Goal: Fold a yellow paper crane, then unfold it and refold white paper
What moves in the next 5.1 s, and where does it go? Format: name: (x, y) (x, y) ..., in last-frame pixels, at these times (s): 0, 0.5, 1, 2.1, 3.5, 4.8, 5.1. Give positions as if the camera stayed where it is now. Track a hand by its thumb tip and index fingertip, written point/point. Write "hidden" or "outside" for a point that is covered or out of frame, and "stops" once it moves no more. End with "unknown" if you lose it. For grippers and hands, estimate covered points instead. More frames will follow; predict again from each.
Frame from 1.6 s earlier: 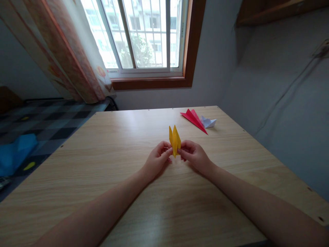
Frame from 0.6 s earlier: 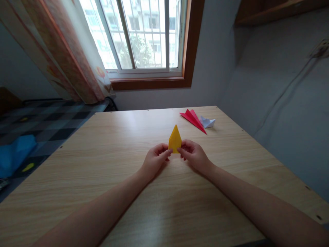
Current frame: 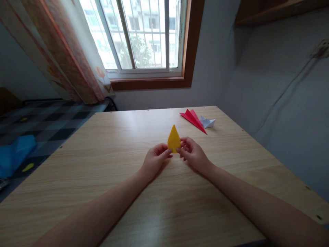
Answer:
yellow paper crane: (174, 141) (174, 141) (174, 141) (174, 155) (177, 171) (177, 153) (173, 149)
left hand: (174, 151)/(173, 150) (174, 151)/(173, 151) (174, 151)/(167, 144) (178, 155)/(178, 157) (179, 158)/(175, 168) (179, 156)/(178, 165) (176, 151)/(175, 160)
right hand: (176, 149)/(176, 142) (175, 149)/(176, 147) (174, 150)/(178, 149) (174, 154)/(173, 159) (174, 167)/(178, 172) (177, 150)/(175, 157) (175, 151)/(176, 159)

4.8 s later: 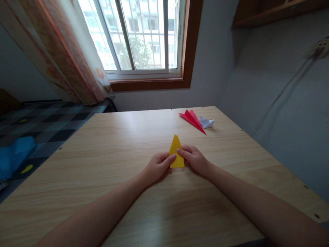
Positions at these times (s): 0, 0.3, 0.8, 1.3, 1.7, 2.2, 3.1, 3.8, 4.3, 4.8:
yellow paper crane: (176, 153) (173, 149) (174, 143) (173, 143) (172, 143) (173, 144) (173, 149) stops
left hand: (178, 157)/(178, 166) (175, 152)/(175, 160) (175, 152)/(172, 162) (177, 153)/(177, 161) (176, 153)/(177, 159) (175, 154)/(176, 160) (174, 152)/(177, 155) (174, 149)/(178, 154) (177, 153)/(178, 155) (177, 153)/(177, 156)
right hand: (176, 151)/(175, 157) (175, 151)/(176, 160) (176, 147)/(178, 157) (177, 148)/(179, 139) (178, 149)/(176, 138) (177, 151)/(176, 144) (179, 152)/(174, 151) (180, 152)/(176, 152) (180, 148)/(179, 145) (176, 147)/(179, 154)

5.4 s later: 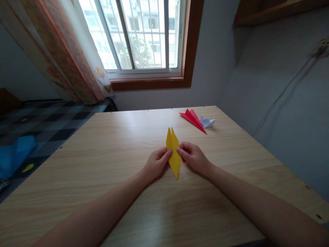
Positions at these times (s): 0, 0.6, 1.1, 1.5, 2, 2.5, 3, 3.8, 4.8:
yellow paper crane: (174, 152) (174, 151) (174, 148) (173, 149) (175, 149) (175, 147) (176, 144) (170, 147) (171, 146)
left hand: (176, 151)/(176, 157) (176, 151)/(176, 156) (173, 149)/(174, 154) (172, 148)/(173, 155) (174, 150)/(167, 151) (174, 152)/(172, 152) (177, 153)/(172, 151) (172, 148)/(171, 148) (173, 148)/(172, 148)
right hand: (176, 149)/(181, 156) (175, 149)/(180, 157) (177, 147)/(177, 146) (176, 147)/(177, 154) (177, 147)/(181, 155) (176, 149)/(177, 150) (176, 151)/(176, 148) (176, 150)/(172, 147) (178, 149)/(179, 143)

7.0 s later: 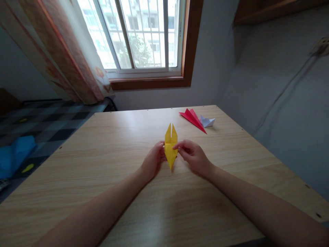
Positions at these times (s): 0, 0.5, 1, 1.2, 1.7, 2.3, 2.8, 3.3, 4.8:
yellow paper crane: (171, 148) (171, 148) (171, 148) (172, 148) (173, 149) (173, 149) (171, 147) (177, 147) (183, 169)
left hand: (166, 145)/(171, 146) (171, 147)/(171, 147) (173, 148)/(172, 147) (173, 149)/(172, 148) (174, 149)/(173, 150) (174, 150)/(167, 149) (172, 148)/(173, 148) (176, 153)/(177, 155) (173, 152)/(173, 149)
right hand: (178, 149)/(174, 149) (179, 151)/(174, 151) (179, 147)/(181, 143) (175, 149)/(179, 151) (176, 149)/(180, 153) (174, 151)/(178, 153) (177, 147)/(174, 151) (177, 146)/(178, 146) (172, 160)/(171, 163)

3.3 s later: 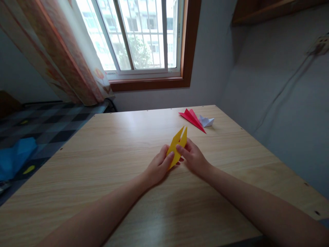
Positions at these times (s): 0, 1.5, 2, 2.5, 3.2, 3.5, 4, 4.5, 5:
yellow paper crane: (177, 147) (182, 169) (184, 169) (184, 167) (185, 168) (181, 164) (181, 164) (176, 157) (174, 154)
left hand: (176, 153)/(176, 155) (172, 151)/(172, 148) (173, 153)/(170, 151) (173, 153)/(172, 151) (175, 153)/(172, 155) (171, 150)/(168, 152) (171, 149)/(169, 152) (165, 143)/(166, 147) (162, 141)/(163, 145)
right hand: (177, 145)/(177, 146) (172, 159)/(171, 162) (172, 158)/(170, 159) (173, 152)/(172, 155) (172, 155)/(173, 160) (172, 156)/(172, 160) (172, 156)/(172, 161) (172, 156)/(170, 158) (174, 149)/(173, 157)

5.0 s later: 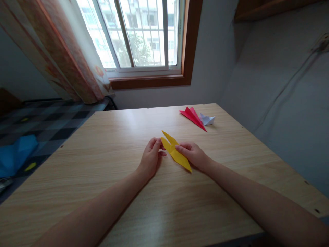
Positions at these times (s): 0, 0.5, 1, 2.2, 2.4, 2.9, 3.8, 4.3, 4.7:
yellow paper crane: (175, 152) (179, 140) (176, 143) (177, 143) stops
left hand: (163, 139)/(164, 143) (176, 149)/(176, 152) (173, 146)/(173, 153) (172, 145)/(170, 154) (173, 146)/(171, 154) (174, 147)/(173, 153) (171, 144)/(174, 149) stops
right hand: (175, 147)/(173, 155) (182, 139)/(182, 149) (178, 144)/(174, 144) (184, 135)/(182, 136) (181, 136)/(181, 140) (178, 144)/(180, 147) (183, 137)/(184, 142) stops

